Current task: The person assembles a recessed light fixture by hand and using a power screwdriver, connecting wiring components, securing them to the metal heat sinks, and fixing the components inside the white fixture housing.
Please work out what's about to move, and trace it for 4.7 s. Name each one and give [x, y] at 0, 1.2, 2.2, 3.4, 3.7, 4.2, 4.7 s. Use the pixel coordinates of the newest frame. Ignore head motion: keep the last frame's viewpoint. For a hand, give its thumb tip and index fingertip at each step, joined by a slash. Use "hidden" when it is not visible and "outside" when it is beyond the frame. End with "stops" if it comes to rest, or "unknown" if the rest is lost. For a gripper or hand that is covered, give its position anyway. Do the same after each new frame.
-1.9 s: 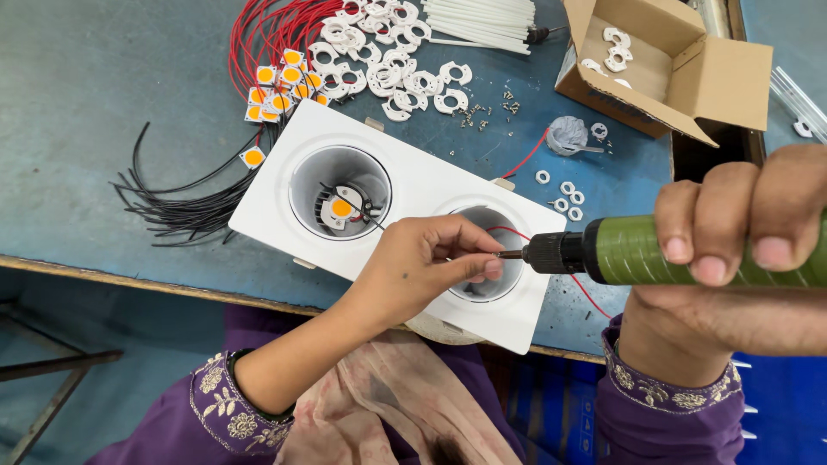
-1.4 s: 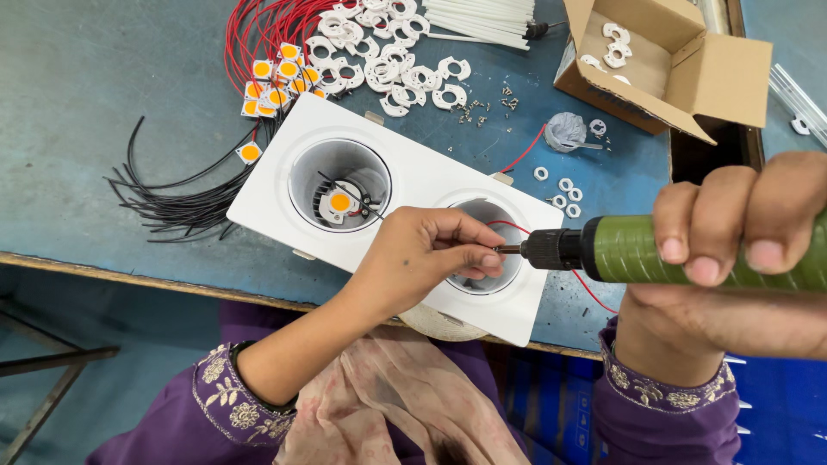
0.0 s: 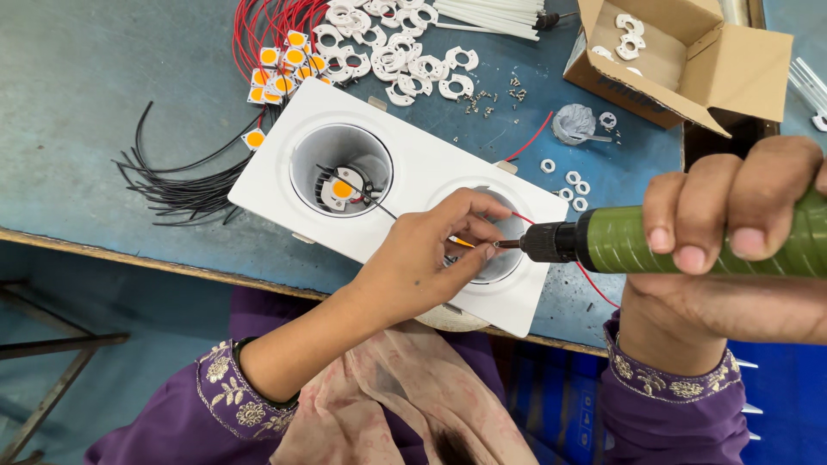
green power screwdriver: [672, 240] [667, 247] [606, 249] [582, 241] [584, 234] [604, 244] [595, 236]
LED chip with white holder and wires: [463, 242] [463, 242] [467, 216] [463, 223] stops
left hand: [487, 251]/[501, 210] [467, 266]/[465, 237] [436, 258]/[439, 243] [435, 263]/[438, 255] [433, 267]/[431, 256] [437, 263]/[438, 259] [434, 273]/[438, 263]
right hand: outside/[804, 201] outside/[765, 228] [750, 313]/[683, 236] [710, 291]/[656, 232] [701, 283]/[655, 228] [717, 270]/[687, 272] [685, 274]/[676, 268]

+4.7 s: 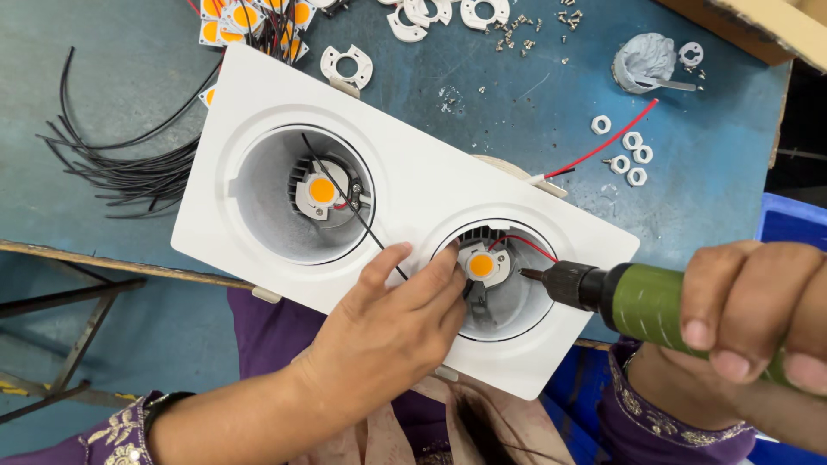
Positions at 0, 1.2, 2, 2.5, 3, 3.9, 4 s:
green power screwdriver: [678, 310] [800, 227] [726, 252] stops
white twin light fixture housing: [398, 222] [384, 228] [369, 211] stops
LED chip with white holder and wires: [481, 265] [463, 273] [460, 258] [452, 259] stops
left hand: [439, 317]/[445, 299] [431, 323]/[435, 311] [379, 271]/[415, 205] [389, 267]/[426, 207] [386, 270]/[425, 211] [385, 277]/[422, 211] [384, 278]/[420, 213]
right hand: [815, 398]/[802, 384] [610, 353]/[613, 327] [484, 266]/[474, 241] [475, 259]/[479, 242] [468, 256]/[474, 238] [480, 262]/[463, 256] [480, 262]/[468, 261]

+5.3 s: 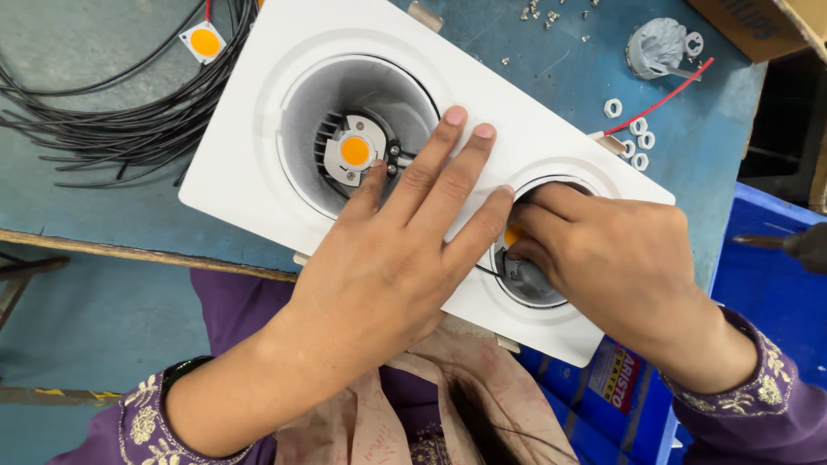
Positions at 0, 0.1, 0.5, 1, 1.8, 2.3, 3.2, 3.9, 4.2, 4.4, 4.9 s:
white twin light fixture housing: [424, 174] [426, 174] [421, 174] [426, 169] [442, 178] [432, 181] [427, 179] [427, 182] [444, 169] stops
LED chip with white holder and wires: [512, 236] [512, 237] [511, 239] [523, 231] [532, 229] [522, 230] [520, 227] [518, 230] [533, 223] stops
left hand: [448, 252]/[497, 184] [449, 254]/[497, 186] [455, 256]/[492, 188] [451, 256]/[496, 187] [479, 255]/[483, 227] [474, 271]/[473, 250] [484, 282]/[485, 249] [485, 289]/[473, 271] [500, 274]/[486, 262] [493, 274]/[484, 265] [496, 276]/[489, 271]
right hand: [515, 242]/[524, 222] [515, 240]/[525, 220] [512, 241]/[522, 219] [578, 257]/[593, 228] [527, 361]/[557, 257] [538, 349]/[552, 264] [537, 344]/[541, 275] [536, 353]/[535, 267] [526, 332]/[536, 243] [522, 327]/[536, 249] [526, 344]/[533, 247]

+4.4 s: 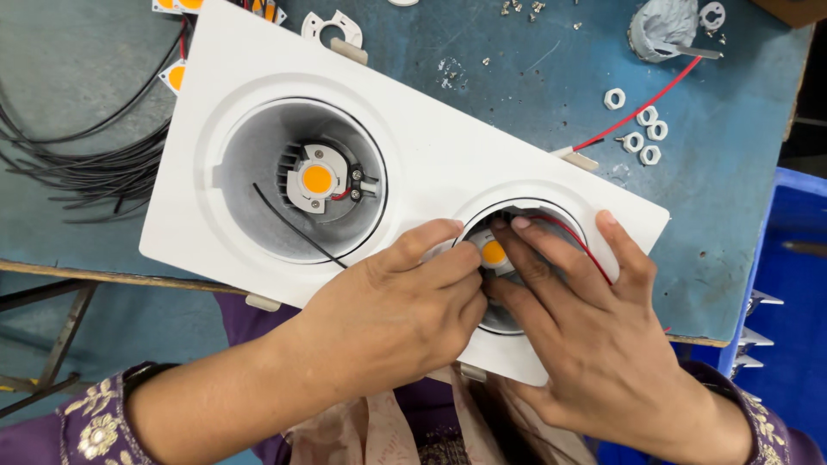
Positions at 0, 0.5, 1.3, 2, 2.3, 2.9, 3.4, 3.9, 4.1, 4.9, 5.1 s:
green power screwdriver: [809, 248] [809, 248] [809, 248] [809, 248] [819, 231] outside outside outside [812, 252] [721, 257] [720, 254]
white twin light fixture housing: [401, 198] [398, 202] [387, 206] [385, 207] [384, 208] [386, 210] [397, 201] [394, 192] [397, 200] stops
LED chip with white holder and wires: [492, 253] [491, 256] [473, 260] hidden hidden [472, 265] [485, 264] [489, 256] [490, 264] stops
left hand: [451, 310]/[444, 299] [452, 312]/[447, 306] [426, 300]/[434, 298] [433, 301]/[431, 297] [431, 300]/[430, 295] [425, 309]/[437, 299] [431, 293]/[435, 294] [434, 289]/[426, 280] [440, 294]/[435, 292] [445, 298]/[442, 288] [439, 299]/[437, 292]
right hand: [489, 362]/[502, 280] [492, 382]/[497, 278] [515, 272]/[495, 238] [503, 259]/[492, 242] [503, 258]/[492, 241] [578, 293]/[566, 243] [525, 298]/[533, 221] outside outside outside/[787, 211] outside/[810, 219]

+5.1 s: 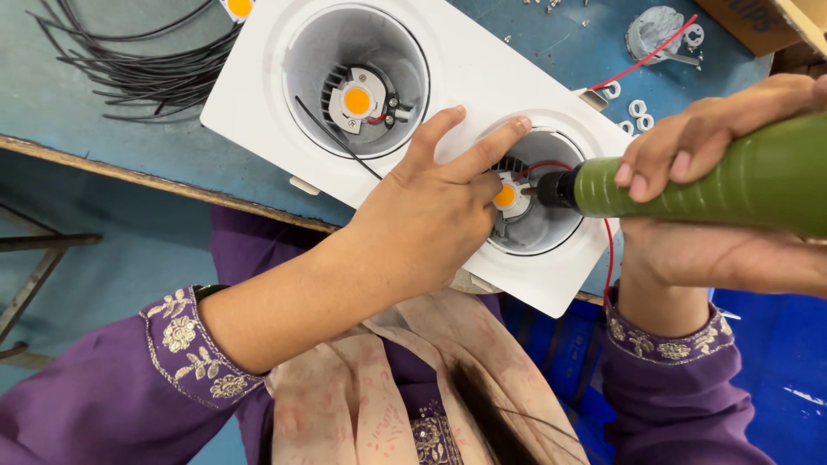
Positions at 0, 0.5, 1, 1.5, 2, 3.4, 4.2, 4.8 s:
green power screwdriver: [691, 178] [778, 140] [789, 149] stops
left hand: [457, 224]/[453, 221] [465, 221]/[459, 221] [455, 227]/[456, 216] [455, 224]/[455, 210] [457, 223]/[456, 208] [535, 187]/[526, 179] [512, 202]/[512, 196] [502, 201]/[504, 190]
right hand: outside/[756, 119] outside/[803, 109] [536, 282]/[547, 205] [502, 299]/[524, 219] [498, 300]/[521, 223] [596, 175]/[588, 152] [591, 178]/[581, 167] [589, 173]/[579, 162]

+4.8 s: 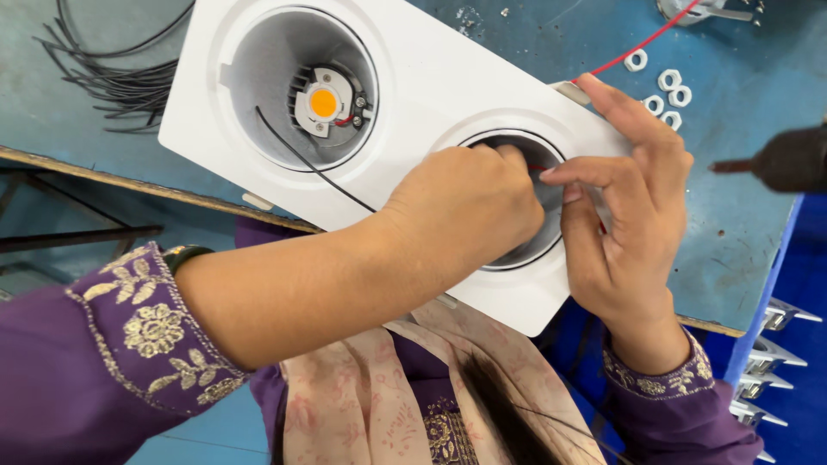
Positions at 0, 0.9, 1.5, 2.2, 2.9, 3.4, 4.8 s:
green power screwdriver: [791, 161] [791, 161] [791, 161] [817, 159] [753, 193] [658, 225] [670, 222]
white twin light fixture housing: [401, 138] [403, 139] [407, 146] [409, 145] [385, 135] stops
left hand: [484, 215]/[487, 203] [483, 212]/[494, 187] [454, 308]/[432, 225] [487, 197]/[519, 94] [475, 189]/[505, 102] [467, 165]/[496, 107] [459, 156]/[495, 117]
right hand: [576, 186]/[556, 176] [584, 188]/[563, 181] [574, 195]/[562, 184] [568, 226]/[594, 193] [776, 310]/[668, 218] outside/[656, 199] outside/[663, 191]

